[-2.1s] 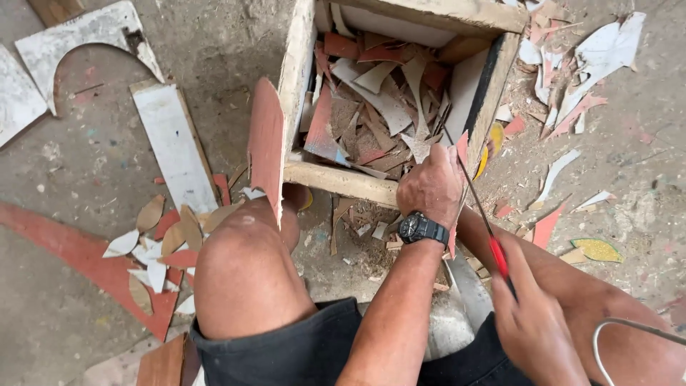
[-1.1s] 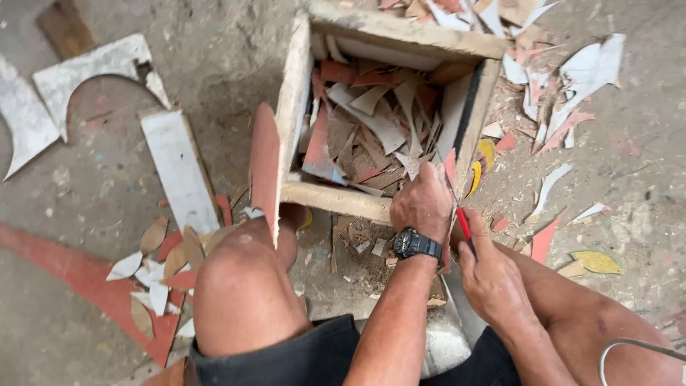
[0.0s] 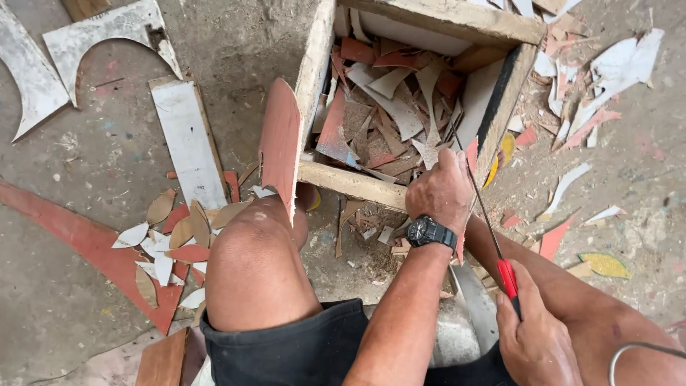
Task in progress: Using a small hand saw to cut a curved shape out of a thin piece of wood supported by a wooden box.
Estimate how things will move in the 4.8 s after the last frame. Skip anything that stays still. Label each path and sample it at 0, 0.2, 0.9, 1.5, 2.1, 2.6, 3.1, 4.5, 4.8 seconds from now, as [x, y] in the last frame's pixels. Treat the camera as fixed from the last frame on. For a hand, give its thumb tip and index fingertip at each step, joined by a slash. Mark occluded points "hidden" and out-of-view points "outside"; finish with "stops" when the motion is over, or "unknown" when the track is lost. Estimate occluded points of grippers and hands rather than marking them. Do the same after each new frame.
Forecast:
small hand saw with red and black handle: [495, 244] [482, 210] [473, 190] [478, 199] [474, 190] [513, 202] [493, 192] [503, 176] [508, 177]
thin red leaf-shaped plywood piece: [469, 193] [469, 195] [469, 179] [473, 182] [467, 209] [460, 208] [461, 218] [447, 194] [442, 184]
left hand: [460, 154]/[451, 166] [456, 156]/[451, 170] [455, 151]/[450, 164] [455, 153]/[447, 163] [460, 153]/[452, 164] [446, 149]/[439, 149] [447, 163]/[451, 163] [439, 167]/[432, 156] [437, 160]/[422, 141]
right hand: [498, 294]/[507, 258] [487, 256]/[491, 226] [477, 233]/[482, 204] [481, 245]/[487, 217] [478, 231]/[484, 202] [507, 252]/[518, 224] [497, 229]/[497, 201] [496, 222]/[510, 193] [502, 223]/[516, 195]

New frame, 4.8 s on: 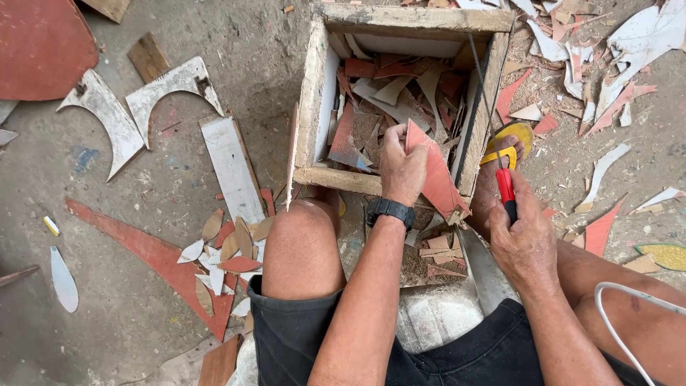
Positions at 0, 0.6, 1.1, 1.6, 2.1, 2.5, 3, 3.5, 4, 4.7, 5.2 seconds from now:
small hand saw with red and black handle: [498, 158] [500, 186] [484, 219] [485, 224] [482, 231] [483, 228] [474, 209] [467, 188] [465, 183] [474, 198] [470, 201]
thin red leaf-shaped plywood piece: [435, 172] [457, 172] [453, 169] [453, 170] [451, 173] [454, 173] [453, 174] [450, 170] [444, 169] [457, 174] [455, 176]
left hand: [425, 149]/[413, 134] [446, 115]/[435, 131] [445, 115]/[429, 118] [444, 116]/[430, 126] [443, 115]/[430, 126] [441, 120]/[430, 132] [440, 117]/[429, 131] [445, 117]/[432, 132] [449, 155]/[412, 123] [448, 118]/[432, 124] [443, 120]/[430, 131]
right hand: [498, 202]/[511, 174] [503, 245]/[520, 200] [490, 273]/[505, 232] [492, 271]/[503, 235] [491, 275]/[502, 238] [486, 275]/[497, 238] [477, 250]/[489, 218] [471, 225]/[480, 195] [469, 223]/[478, 190] [478, 246]/[493, 207] [473, 238]/[482, 206]

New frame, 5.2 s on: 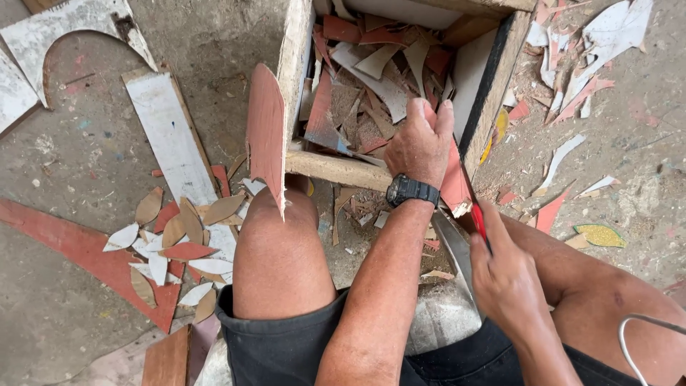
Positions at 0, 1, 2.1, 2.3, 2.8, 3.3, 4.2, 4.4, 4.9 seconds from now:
small hand saw with red and black handle: [472, 197] [482, 230] [462, 182] [468, 189] [464, 184] [482, 223] [460, 188] stops
thin red leaf-shaped plywood piece: [452, 167] [451, 166] [447, 162] [451, 167] [450, 163] [449, 160] [445, 165] [443, 162] [438, 157]
left hand: [446, 104]/[428, 115] [443, 101]/[425, 117] [444, 100]/[424, 113] [448, 103]/[431, 119] [447, 102]/[427, 114] [435, 98]/[420, 113] [451, 101]/[424, 108] [447, 102]/[401, 100] [444, 174]/[416, 92]
right hand: [477, 239]/[481, 202] [488, 277]/[496, 234] [469, 219]/[473, 183] [473, 228]/[479, 189] [468, 220]/[475, 184] [487, 276]/[495, 232] [468, 224]/[473, 189] [464, 227]/[470, 191] [461, 226]/[468, 190]

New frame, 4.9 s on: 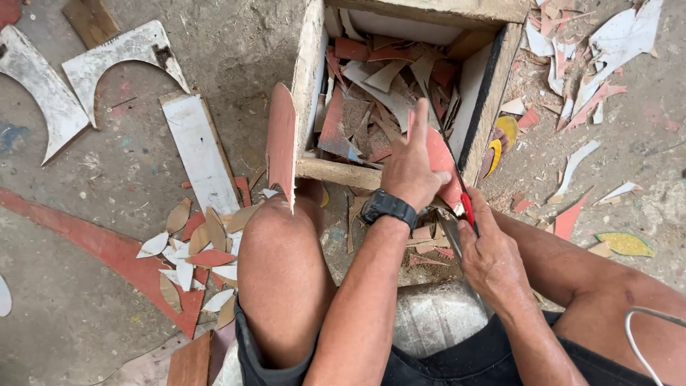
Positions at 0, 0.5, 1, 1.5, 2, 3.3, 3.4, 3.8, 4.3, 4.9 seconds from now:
small hand saw with red and black handle: [462, 187] [461, 187] [478, 226] [464, 186] [461, 188] [461, 188] [455, 177] [488, 238] [482, 228] [464, 193]
left hand: [447, 175]/[417, 99] [450, 197]/[437, 116] [450, 194]/[431, 122] stops
right hand: [464, 225]/[471, 190] [462, 225]/[468, 189] [484, 276]/[493, 232] [467, 223]/[474, 184] [463, 223]/[472, 187] [460, 219]/[468, 186] [456, 211]/[460, 181] [499, 289]/[504, 246] [489, 273]/[492, 229] [467, 230]/[470, 194]

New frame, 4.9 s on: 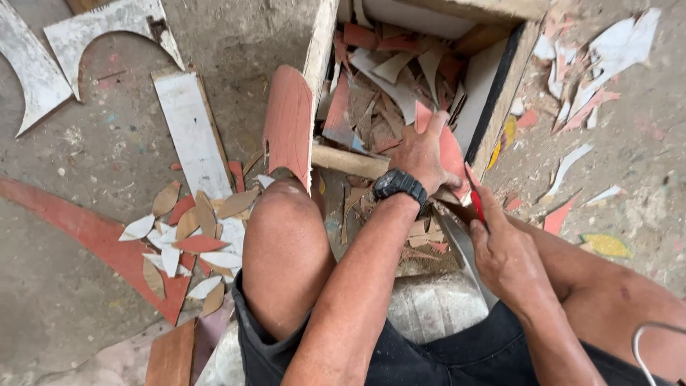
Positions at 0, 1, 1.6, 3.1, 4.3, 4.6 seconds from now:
small hand saw with red and black handle: [473, 190] [465, 175] [504, 257] [469, 193] [470, 198] [465, 177]
right hand: [474, 226]/[477, 191] [470, 208]/[478, 175] [514, 308]/[522, 263] [474, 233]/[480, 199] [471, 229]/[477, 192] [468, 207]/[473, 174]

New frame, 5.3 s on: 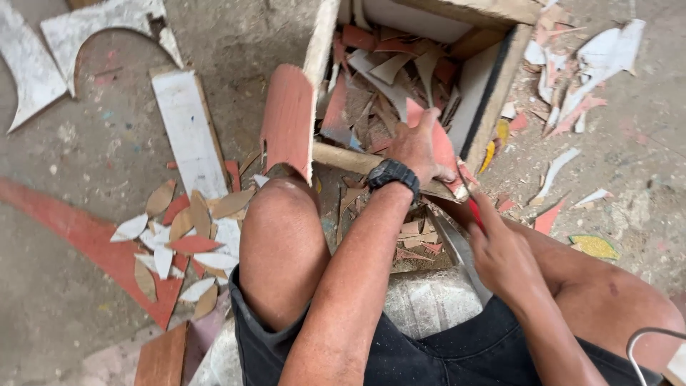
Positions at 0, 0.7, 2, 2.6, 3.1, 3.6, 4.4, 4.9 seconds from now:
small hand saw with red and black handle: [468, 196] [466, 190] [462, 188] [460, 182] [504, 181] [507, 186] [512, 212] [525, 203]
thin red leaf-shaped plywood piece: [442, 148] [443, 149] [438, 150] [432, 147] [435, 153] [461, 178] [487, 196] [491, 194]
left hand: [454, 181]/[435, 113] [457, 184]/[438, 115] [453, 179]/[435, 112] [440, 164]/[430, 119] [442, 167]/[432, 120] [468, 195]/[476, 128] [490, 221]/[469, 186] [488, 209]/[466, 196]
right hand: [477, 232]/[474, 200] [469, 225]/[477, 189] [466, 218]/[467, 183] [463, 224]/[465, 188] [491, 231]/[511, 193] [500, 230]/[493, 208] [490, 253]/[489, 244] [495, 243]/[497, 236]

